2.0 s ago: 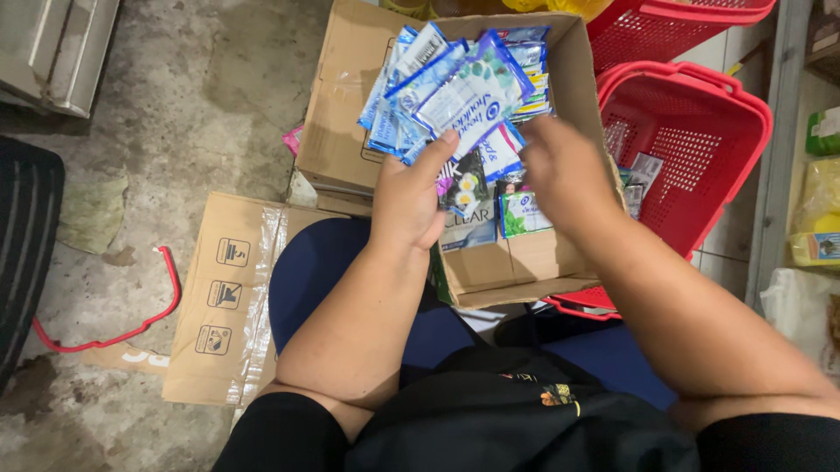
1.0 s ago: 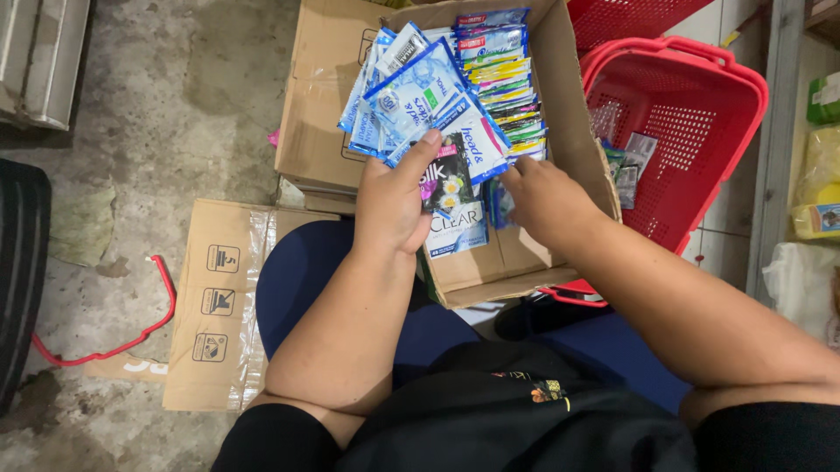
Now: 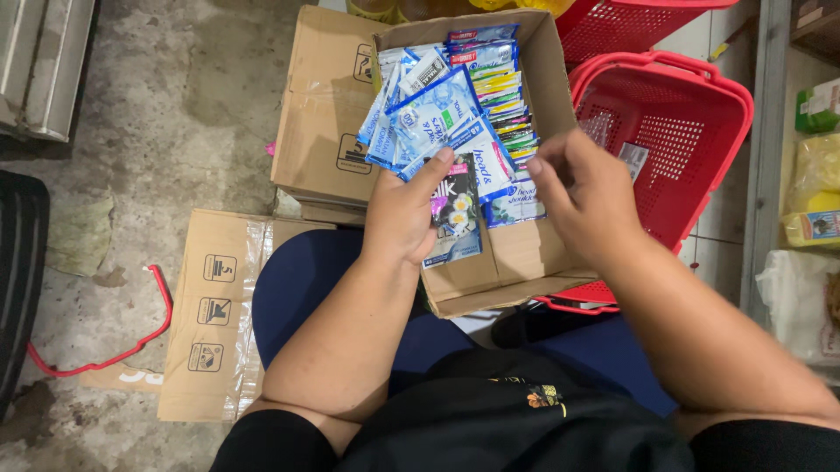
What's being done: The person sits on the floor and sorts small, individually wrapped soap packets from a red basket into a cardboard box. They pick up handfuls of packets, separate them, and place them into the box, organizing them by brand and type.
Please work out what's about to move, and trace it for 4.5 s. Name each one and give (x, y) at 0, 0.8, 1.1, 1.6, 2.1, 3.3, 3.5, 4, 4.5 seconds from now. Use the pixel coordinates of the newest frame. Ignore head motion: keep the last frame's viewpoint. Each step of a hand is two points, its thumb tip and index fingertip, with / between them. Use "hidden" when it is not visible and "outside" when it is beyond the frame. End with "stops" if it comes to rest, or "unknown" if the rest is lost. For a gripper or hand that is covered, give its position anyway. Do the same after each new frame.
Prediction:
black Sunsilk sachet: (454, 198) (548, 184) (526, 197) (532, 215) (532, 215) (532, 215) hidden hidden hidden
white Head & Shoulders sachet: (484, 160) (465, 156) (468, 156) (486, 170) (537, 178) hidden hidden (507, 207) hidden
white-blue Clear sachet: hidden hidden hidden hidden (468, 165) (501, 184) (495, 184) (535, 211) (504, 200)
blue Head & Shoulders menthol sachet: (434, 118) (421, 113) (425, 113) (451, 122) (421, 113) (455, 126) (451, 124) (422, 115) (431, 118)
left hand: (446, 154)/(441, 124) (427, 143)/(427, 115) (430, 143)/(430, 117) (455, 151)/(455, 124) (427, 141)/(426, 114) (454, 156)/(453, 130) (453, 156)/(449, 128) (428, 148)/(424, 121) (437, 152)/(433, 124)
right hand: (528, 172)/(536, 163) (560, 204)/(559, 176) (538, 220)/(540, 193) (530, 176)/(537, 161) (556, 172)/(556, 161) (538, 169)/(542, 154) (532, 189)/(535, 164) (553, 210)/(556, 195) (506, 212)/(509, 169)

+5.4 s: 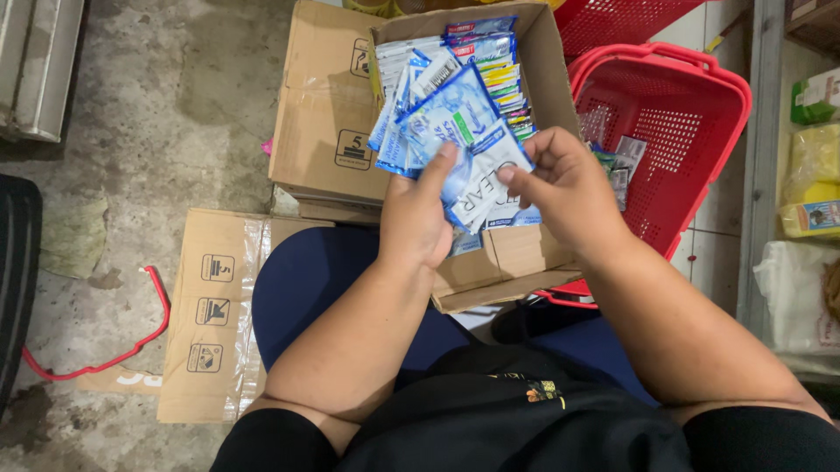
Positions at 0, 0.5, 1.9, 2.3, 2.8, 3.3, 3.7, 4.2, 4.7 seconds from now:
bunch of shampoo sachets: (440, 131) (338, 104) (480, 149) (489, 169) (474, 157) (424, 129) stops
white-blue Clear sachet: (483, 178) (471, 212) hidden hidden hidden (456, 248) stops
blue Head & Shoulders menthol sachet: (449, 118) (339, 90) (498, 162) (519, 186) (516, 183) (528, 186) (515, 211) (523, 221) (507, 238)
white-blue Clear sachet: hidden hidden hidden hidden (484, 131) (430, 106) stops
left hand: (451, 151)/(443, 120) (343, 118)/(333, 91) (486, 171)/(486, 134) (497, 177)/(505, 148) (477, 158)/(487, 136) (411, 131)/(421, 105) stops
right hand: (507, 171)/(519, 156) (485, 201)/(487, 169) (524, 150)/(558, 99) (533, 170)/(533, 141) (562, 161)/(577, 148) (566, 179)/(553, 172) (518, 223)/(547, 199) (549, 219)/(555, 184) (507, 231)/(512, 197)

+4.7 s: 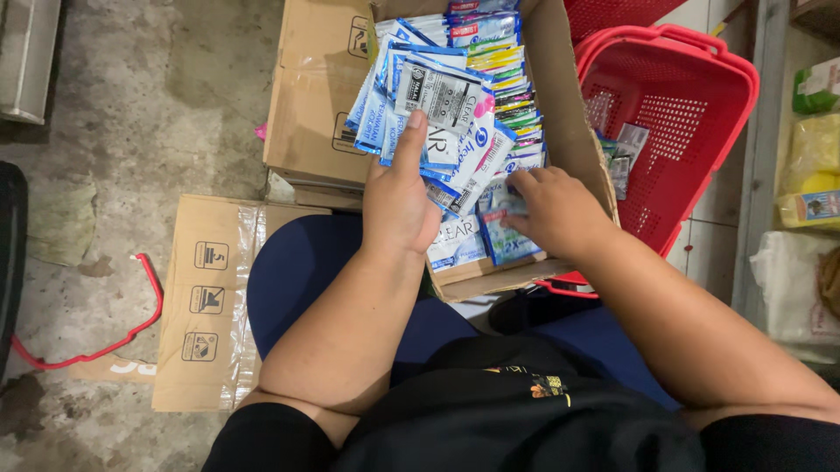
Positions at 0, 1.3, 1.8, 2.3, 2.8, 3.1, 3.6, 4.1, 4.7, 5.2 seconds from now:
bunch of shampoo sachets: (430, 118) (402, 113) (406, 115) (405, 113) (406, 115) (406, 116) (409, 116) (454, 130) (423, 110) (378, 104)
white-blue Clear sachet: (455, 240) (447, 246) (450, 238) (453, 228) (456, 216) (456, 216) (456, 216) (456, 216) (456, 216) hidden
blue Head & Shoulders menthol sachet: (509, 229) (531, 205) (531, 205) (531, 205) (513, 225) (510, 215) (500, 184) (493, 174) stops
white-blue Clear sachet: (437, 96) (399, 87) (402, 87) (402, 88) (406, 88) (407, 89) (409, 89) (468, 108) (548, 113) (444, 218)
white-blue Clear sachet: hidden hidden hidden hidden hidden hidden hidden hidden (420, 96) (363, 89)
pink-white Head & Shoulders sachet: (478, 134) (453, 123) (454, 121) (454, 122) (456, 122) (455, 125) (458, 124) (494, 161) (472, 121) (427, 108)
left hand: (417, 117)/(426, 91) (382, 117)/(389, 91) (386, 116)/(389, 86) (385, 116)/(389, 86) (387, 114)/(392, 82) (389, 117)/(396, 87) (391, 116)/(399, 91) (446, 132)/(454, 108) (411, 114)/(413, 86) (360, 109)/(370, 83)
right hand: (508, 223)/(514, 188) (465, 262)/(441, 218) (450, 217)/(436, 190) (445, 228)/(427, 184) (532, 251)/(524, 193) (517, 238)/(522, 184) (507, 203)/(515, 159) (546, 135)/(563, 123) (567, 145)/(569, 138) (475, 240)/(457, 225)

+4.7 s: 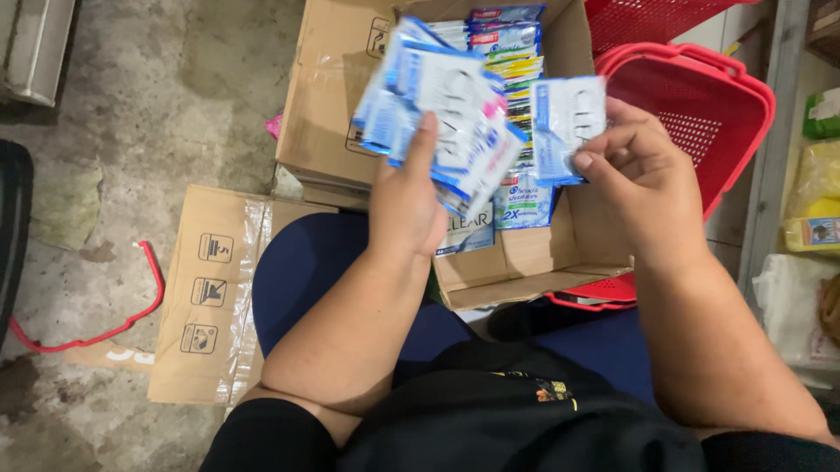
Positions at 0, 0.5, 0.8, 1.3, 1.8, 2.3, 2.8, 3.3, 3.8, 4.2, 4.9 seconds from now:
bunch of shampoo sachets: (440, 118) (396, 110) (400, 110) (437, 116) (430, 108) (378, 102) (388, 102) (465, 128) (398, 99) (412, 105) (440, 111)
white-blue Clear sachet: (568, 128) (454, 226) (447, 222) (465, 228) (465, 228) hidden hidden hidden hidden hidden hidden
white-blue Clear sachet: (440, 105) (385, 95) (386, 95) (446, 105) (611, 74) (469, 231) (441, 226) (472, 241) hidden hidden hidden
white-blue Clear sachet: hidden hidden hidden hidden (445, 114) (363, 95) (374, 101) (492, 142) (463, 222) (443, 231) (470, 231)
pink-white Head & Shoulders sachet: (488, 131) (438, 115) (440, 113) (480, 137) (486, 129) (416, 105) (419, 110) (418, 108) (418, 107) (430, 115) (459, 133)
white-blue Clear sachet: hidden hidden hidden hidden hidden hidden hidden (465, 94) (360, 74) (380, 79) (417, 86)
left hand: (429, 122)/(430, 94) (378, 114)/(389, 89) (381, 112)/(390, 86) (438, 124)/(437, 93) (416, 112)/(422, 87) (356, 105)/(366, 77) (375, 106)/(381, 79) (463, 133)/(473, 113) (368, 101)/(384, 81) (385, 105)/(397, 81) (420, 116)/(435, 98)
right hand: (582, 160)/(585, 154) (482, 249)/(465, 233) (467, 229)/(450, 210) (544, 146)/(543, 134) (632, 104)/(640, 91) (482, 229)/(470, 224) (464, 240)/(443, 229) (533, 136)/(548, 123) (474, 217)/(467, 198) (463, 241)/(444, 209) (511, 170)/(503, 147)

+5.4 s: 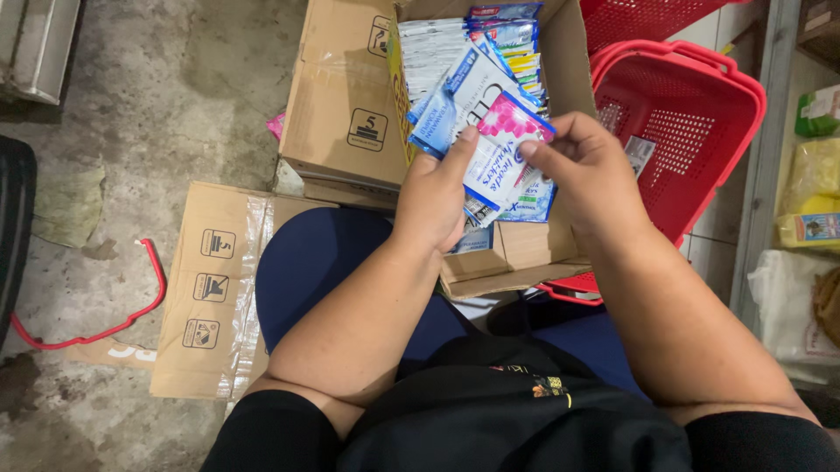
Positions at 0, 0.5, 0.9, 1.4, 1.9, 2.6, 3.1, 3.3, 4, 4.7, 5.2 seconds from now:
bunch of shampoo sachets: (475, 125) (412, 102) (414, 104) (427, 111) (469, 121) (418, 96) (399, 90) (399, 89) (408, 94) (507, 140) (400, 90)
pink-white Head & Shoulders sachet: (505, 149) (540, 164) (538, 196) (508, 193) (521, 198) stops
white-blue Clear sachet: hidden (453, 135) (455, 137) (465, 146) (502, 163) (533, 169) (544, 182) (505, 191) (468, 224) (469, 234) (469, 234)
white-blue Clear sachet: (462, 98) (387, 90) (387, 91) (400, 94) (452, 101) (407, 98) (383, 93) (384, 92) (388, 94) (524, 134) (512, 196)
white-blue Clear sachet: hidden hidden hidden hidden hidden (457, 110) (441, 102) (442, 101) (447, 108) (506, 186) (434, 117)
left hand: (469, 131)/(482, 116) (398, 111)/(400, 86) (395, 114)/(400, 86) (410, 119)/(422, 96) (447, 131)/(455, 107) (412, 117)/(425, 92) (395, 113)/(401, 83) (394, 114)/(406, 88) (402, 115)/(420, 91) (495, 149)/(508, 139) (381, 110)/(392, 82)
right hand: (530, 144)/(540, 132) (570, 173)/(576, 161) (556, 201)/(561, 183) (513, 207)/(519, 171) (552, 163)/(547, 157) (554, 184)/(566, 172) (566, 179)/(570, 139) (539, 182)/(543, 168) (474, 250)/(491, 205) (565, 137)/(582, 129) (520, 183)/(528, 140)

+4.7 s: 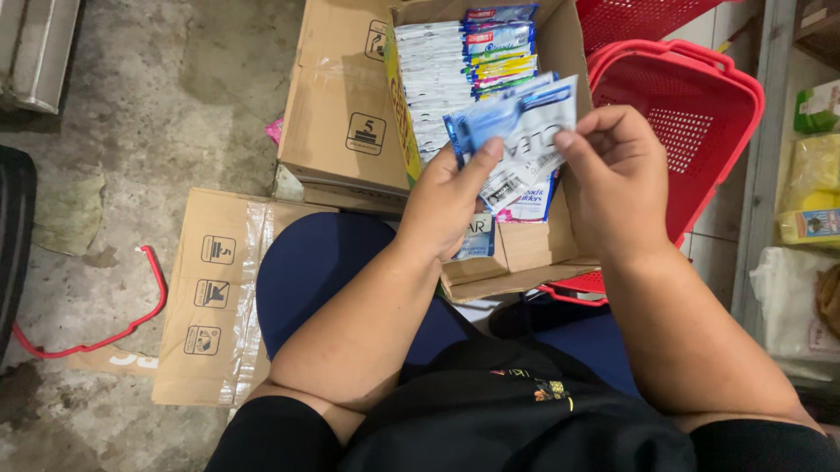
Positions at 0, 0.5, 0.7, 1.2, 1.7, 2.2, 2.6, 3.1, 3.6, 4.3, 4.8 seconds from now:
bunch of shampoo sachets: (505, 138) (398, 89) (405, 89) (482, 111) hidden hidden hidden hidden hidden hidden hidden
white-blue Clear sachet: (522, 131) (511, 194) (457, 231) (469, 252) (469, 252) hidden hidden hidden hidden hidden hidden
white-blue Clear sachet: hidden (387, 79) (394, 79) (476, 98) (614, 133) (468, 255) (469, 256) (469, 256) (469, 256) hidden hidden
white-blue Clear sachet: (505, 184) (432, 116) (438, 118) (496, 150) (484, 119) (476, 111) (489, 119) (557, 152) (533, 186) (468, 255) (477, 227)
left hand: (494, 147)/(507, 136) (378, 109)/(389, 80) (390, 113)/(397, 85) (462, 127)/(476, 115) (464, 133)/(472, 101) (451, 129)/(455, 93) (463, 143)/(467, 94) (445, 117)/(470, 95) (504, 195)/(514, 161) (501, 203)/(500, 149) (502, 208)/(506, 151)
right hand: (565, 134)/(581, 126) (519, 181)/(527, 137) (462, 243)/(455, 205) (551, 143)/(556, 122) (633, 113)/(634, 94) (475, 259)/(472, 241) (507, 188)/(517, 152) (565, 162)/(562, 154) (538, 192)/(565, 138) (484, 270)/(499, 216) (469, 250)/(468, 193)

